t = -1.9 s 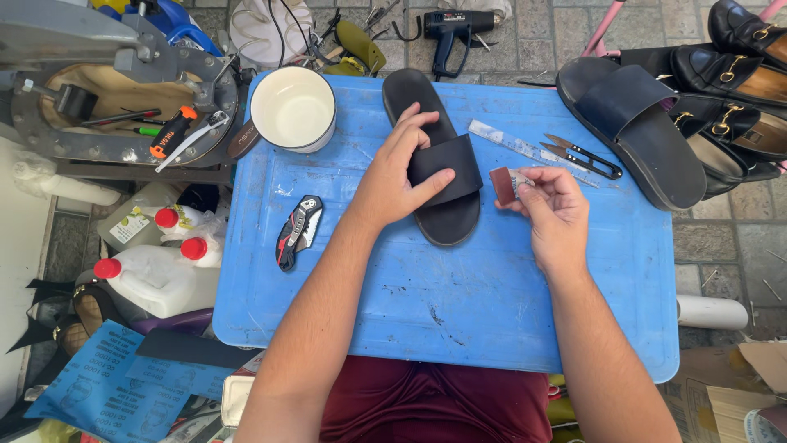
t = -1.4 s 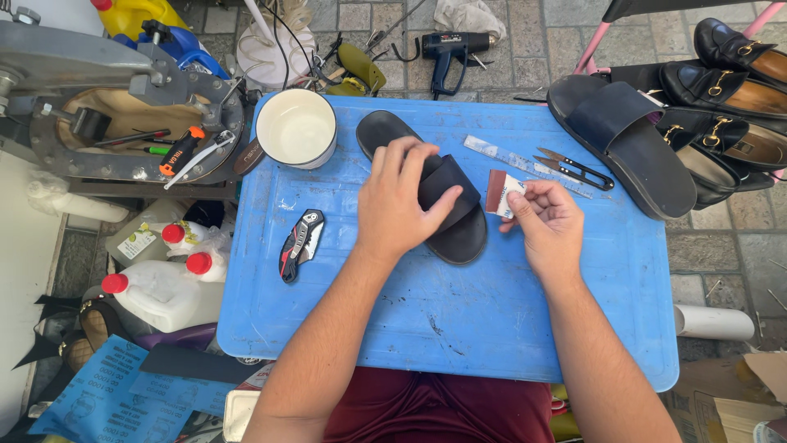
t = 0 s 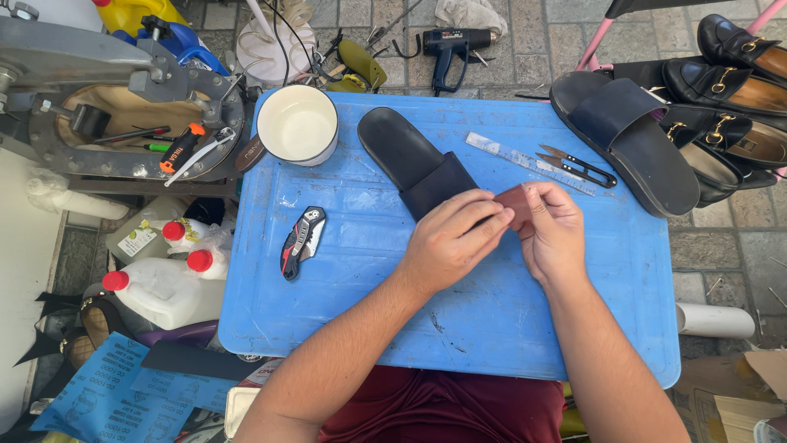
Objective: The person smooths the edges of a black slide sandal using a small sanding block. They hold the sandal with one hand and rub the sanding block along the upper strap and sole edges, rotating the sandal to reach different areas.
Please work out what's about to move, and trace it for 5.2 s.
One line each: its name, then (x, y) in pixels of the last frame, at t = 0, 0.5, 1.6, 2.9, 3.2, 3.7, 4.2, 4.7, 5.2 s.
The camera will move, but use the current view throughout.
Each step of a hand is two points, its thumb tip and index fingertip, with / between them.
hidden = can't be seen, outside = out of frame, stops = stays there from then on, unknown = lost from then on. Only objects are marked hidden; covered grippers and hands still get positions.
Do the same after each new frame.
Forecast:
black slide sandal: (425, 180) (425, 180) (425, 180) (425, 180) (425, 180) (427, 182) (444, 205) stops
small folded reddish-brown sandpaper: (514, 206) (516, 194) (498, 206) (510, 212) (510, 199) (513, 197) (535, 194) (525, 177) (532, 186)
left hand: (502, 232)/(508, 213) (505, 235)/(505, 219) (484, 212)/(482, 194) (499, 237)/(501, 216) (487, 226)/(499, 211) (432, 249)/(442, 155) (481, 249)/(435, 167) (490, 244)/(443, 156) (490, 245)/(444, 165)
right hand: (531, 191)/(521, 194) (520, 200)/(521, 191) (498, 219)/(504, 199) (517, 207)/(511, 207) (517, 207)/(502, 199) (517, 198)/(515, 193) (532, 197)/(532, 187) (524, 183)/(516, 173) (527, 191)/(524, 178)

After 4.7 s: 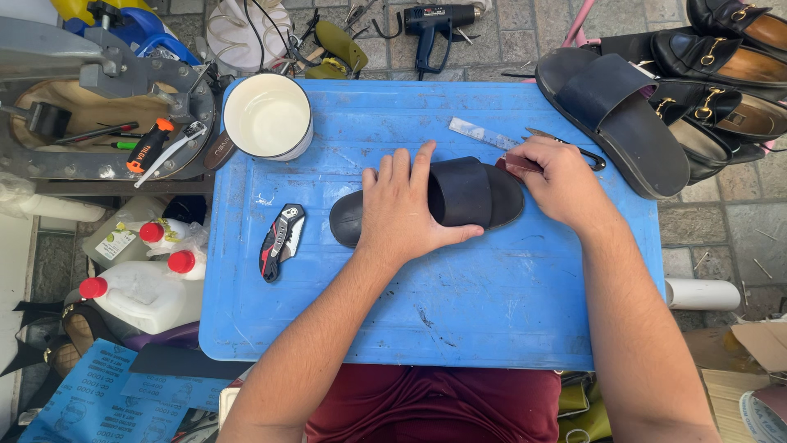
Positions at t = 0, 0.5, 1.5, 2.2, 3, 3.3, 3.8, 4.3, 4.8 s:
small folded reddish-brown sandpaper: (515, 164) (523, 173) (510, 166) (510, 165) (519, 174) (534, 189) (541, 189) (521, 169) (525, 170)
left hand: (480, 236)/(428, 145) (479, 236)/(430, 154) (472, 244)/(429, 168) (473, 242)/(428, 169) (474, 240)/(426, 168) (474, 241)/(429, 170) (483, 236)/(431, 172) (481, 242)/(429, 177) (478, 241)/(440, 168)
right hand: (514, 169)/(506, 159) (517, 178)/(514, 165) (510, 171)/(499, 162) (512, 171)/(500, 162) (513, 176)/(517, 167) (524, 187)/(529, 188) (531, 187)/(535, 190) (512, 172)/(515, 164) (527, 178)/(518, 166)

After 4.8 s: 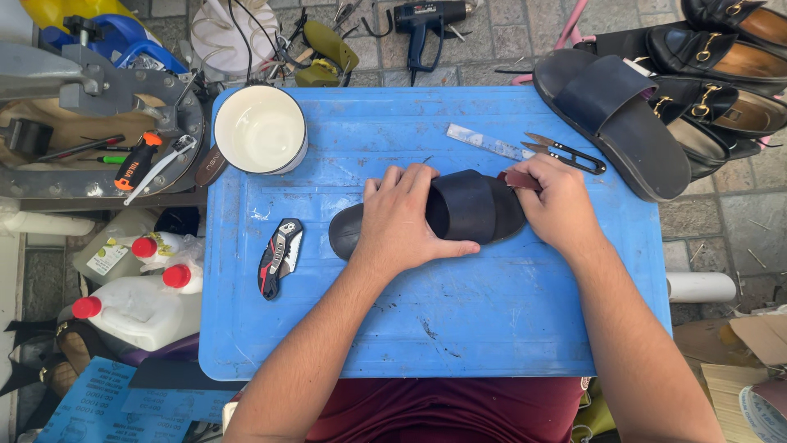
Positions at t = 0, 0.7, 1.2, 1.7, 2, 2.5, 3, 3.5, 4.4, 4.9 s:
black slide sandal: (433, 215) (432, 213) (434, 216) (433, 215) (432, 216) (433, 214) (435, 217) (447, 222) (452, 223) (440, 215)
small folded reddish-brown sandpaper: (519, 178) (529, 192) (507, 181) (505, 176) (529, 189) (521, 173) (513, 162) (521, 154) (504, 138) (517, 155)
left hand: (475, 254)/(433, 181) (475, 249)/(433, 177) (476, 254)/(433, 176) (475, 255)/(433, 179) (475, 252)/(433, 180) (480, 241)/(425, 176) (485, 233)/(417, 179) (476, 246)/(422, 187) (470, 252)/(419, 186) (444, 250)/(416, 175)
right hand: (521, 186)/(512, 174) (528, 196)/(529, 185) (516, 191)/(508, 180) (511, 186)/(500, 175) (523, 194)/(521, 187) (518, 181)/(520, 172) (514, 169)/(514, 160) (516, 158)/(524, 154) (500, 142)/(504, 136) (509, 160)/(515, 155)

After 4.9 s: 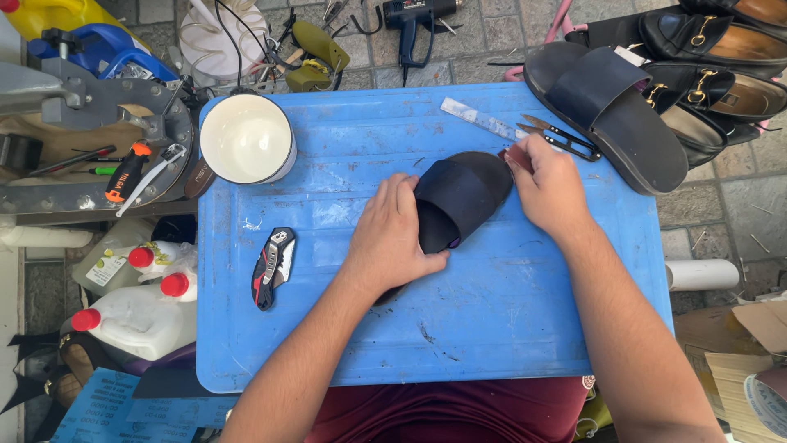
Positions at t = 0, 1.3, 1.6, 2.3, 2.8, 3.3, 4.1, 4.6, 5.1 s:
black slide sandal: (438, 221) (439, 215) (438, 218) (430, 218) (431, 203) (407, 138) (389, 137) (396, 133) (418, 131)
small folded reddish-brown sandpaper: (516, 156) (527, 174) (526, 172) (582, 188) (566, 205) (496, 227) (445, 213) (439, 217) (486, 212)
left hand: (444, 257)/(412, 181) (438, 257)/(427, 174) (436, 258)/(427, 176) (440, 259)/(412, 161) (453, 232)/(451, 221) (417, 129)/(424, 125) (366, 124)/(411, 115) (379, 117)/(421, 106) (461, 132)/(463, 102)
right hand: (508, 161)/(514, 156) (524, 182)/(527, 172) (517, 176)/(526, 174) (577, 178)/(573, 185) (563, 193)/(560, 200) (489, 225)/(481, 234) (441, 223)/(438, 204) (439, 225)/(433, 213) (473, 209)/(472, 209)

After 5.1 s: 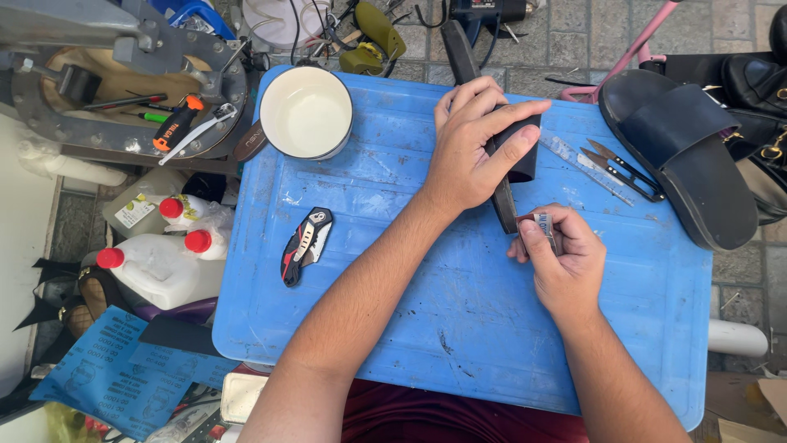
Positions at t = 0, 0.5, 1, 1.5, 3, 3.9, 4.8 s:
black slide sandal: (489, 130) (497, 129) (501, 131) (500, 127) (498, 132) (504, 131) (508, 131)
small folded reddish-brown sandpaper: (540, 229) (549, 220) (555, 231) (555, 236) (552, 228) (555, 237) (555, 234)
left hand: (538, 140)/(545, 108) (544, 148)/(557, 120) (543, 148)/(554, 124) (547, 153)/(557, 127) (546, 151)/(553, 130) (552, 150)/(558, 128) (552, 148)/(559, 132)
right hand: (527, 223)/(525, 222) (532, 214)/(533, 214) (537, 221)/(537, 227) (540, 225)/(540, 232) (537, 215)/(537, 222) (538, 222)/(539, 227) (541, 223)/(543, 235)

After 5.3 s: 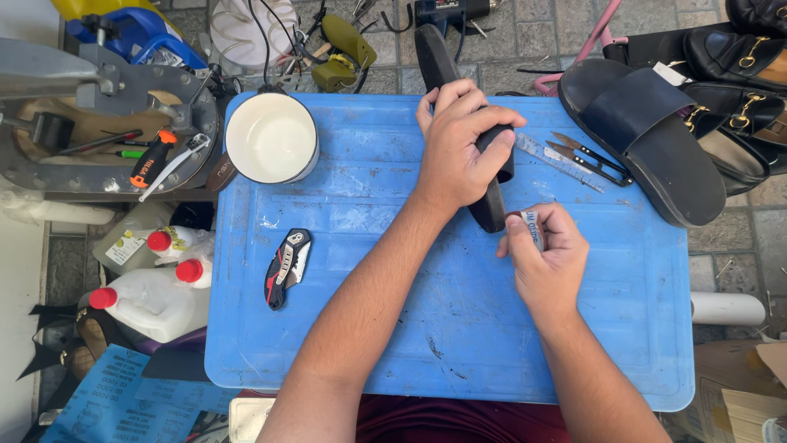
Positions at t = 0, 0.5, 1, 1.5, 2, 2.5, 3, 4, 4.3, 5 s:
black slide sandal: (469, 133) (475, 133) (468, 128) (466, 124) (464, 130) (466, 131) (468, 132) (417, 159) (417, 157) (426, 145)
small folded reddish-brown sandpaper: (530, 228) (523, 256) (521, 189) (511, 199) (511, 189) (511, 197) (516, 249) (551, 248) (528, 260) (498, 223)
left hand: (513, 140)/(520, 125) (515, 142)/(524, 127) (510, 133)/(518, 125) (508, 122)/(520, 122) (505, 123)/(516, 125) (512, 129)/(516, 125) (510, 127)/(517, 126) (429, 217)/(432, 158) (445, 278)/(446, 232) (447, 221)/(440, 168)
right hand: (512, 213)/(515, 224) (506, 246)/(508, 252) (511, 194)/(512, 187) (507, 203)/(518, 204) (505, 193)/(517, 195) (502, 204)/(515, 206) (505, 250)/(512, 247) (545, 252)/(555, 249) (512, 263)/(519, 246) (468, 220)/(484, 173)

